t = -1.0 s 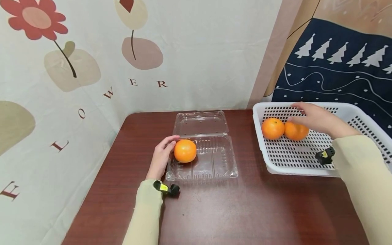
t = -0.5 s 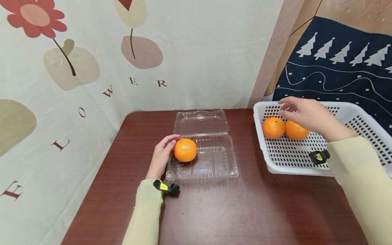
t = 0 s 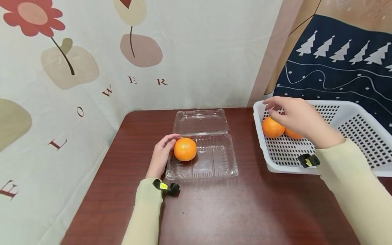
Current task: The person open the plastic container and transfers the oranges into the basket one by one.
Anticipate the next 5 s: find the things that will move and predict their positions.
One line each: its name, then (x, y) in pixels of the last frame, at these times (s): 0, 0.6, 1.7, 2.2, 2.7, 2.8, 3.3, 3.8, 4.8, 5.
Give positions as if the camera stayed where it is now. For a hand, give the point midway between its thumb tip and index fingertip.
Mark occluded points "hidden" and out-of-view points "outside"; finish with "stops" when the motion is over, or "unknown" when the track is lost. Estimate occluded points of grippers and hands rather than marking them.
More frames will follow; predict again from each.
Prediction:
right hand: (263, 109) (249, 114) (222, 124) (218, 120) (212, 120) (210, 121) (195, 133) (183, 143) (184, 146) (183, 148)

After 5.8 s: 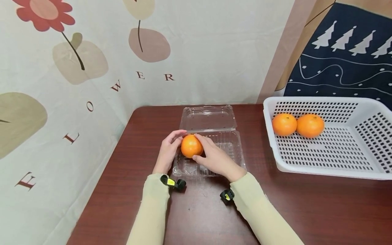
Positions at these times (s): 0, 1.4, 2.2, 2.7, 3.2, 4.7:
orange: (192, 146) (191, 151) (191, 151) (191, 154) stops
right hand: (188, 146) (186, 148) (185, 149) (185, 152) (184, 154) (182, 154)

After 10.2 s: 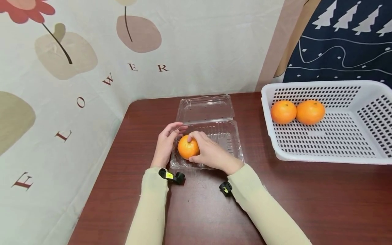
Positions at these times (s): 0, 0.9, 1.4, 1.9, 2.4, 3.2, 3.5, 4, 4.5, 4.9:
orange: (189, 147) (188, 148) (189, 148) (190, 146) (190, 145) (192, 138) (191, 136) (191, 136) (191, 135) (193, 132)
right hand: (183, 151) (183, 152) (184, 151) (184, 150) (186, 148) (188, 142) (187, 139) (187, 137) (186, 135) (186, 132)

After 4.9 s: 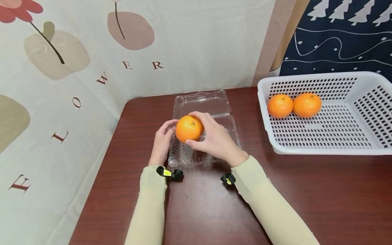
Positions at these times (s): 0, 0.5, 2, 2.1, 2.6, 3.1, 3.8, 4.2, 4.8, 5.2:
orange: (189, 129) (191, 128) (194, 126) (195, 126) (201, 124) (206, 120) (207, 118) (210, 115) (219, 109) (223, 107)
right hand: (182, 129) (183, 127) (186, 128) (187, 128) (193, 124) (199, 120) (201, 120) (207, 117) (216, 111) (220, 109)

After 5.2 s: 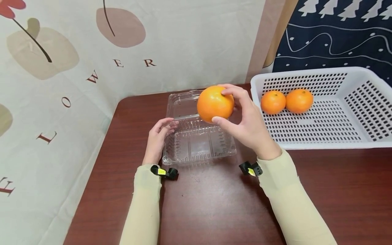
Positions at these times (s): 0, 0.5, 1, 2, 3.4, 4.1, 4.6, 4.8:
orange: (216, 105) (219, 104) (231, 100) (254, 94) (274, 96) (280, 98) (286, 102) (290, 100)
right hand: (213, 107) (218, 106) (229, 104) (251, 97) (273, 94) (273, 94) (278, 97) (280, 97)

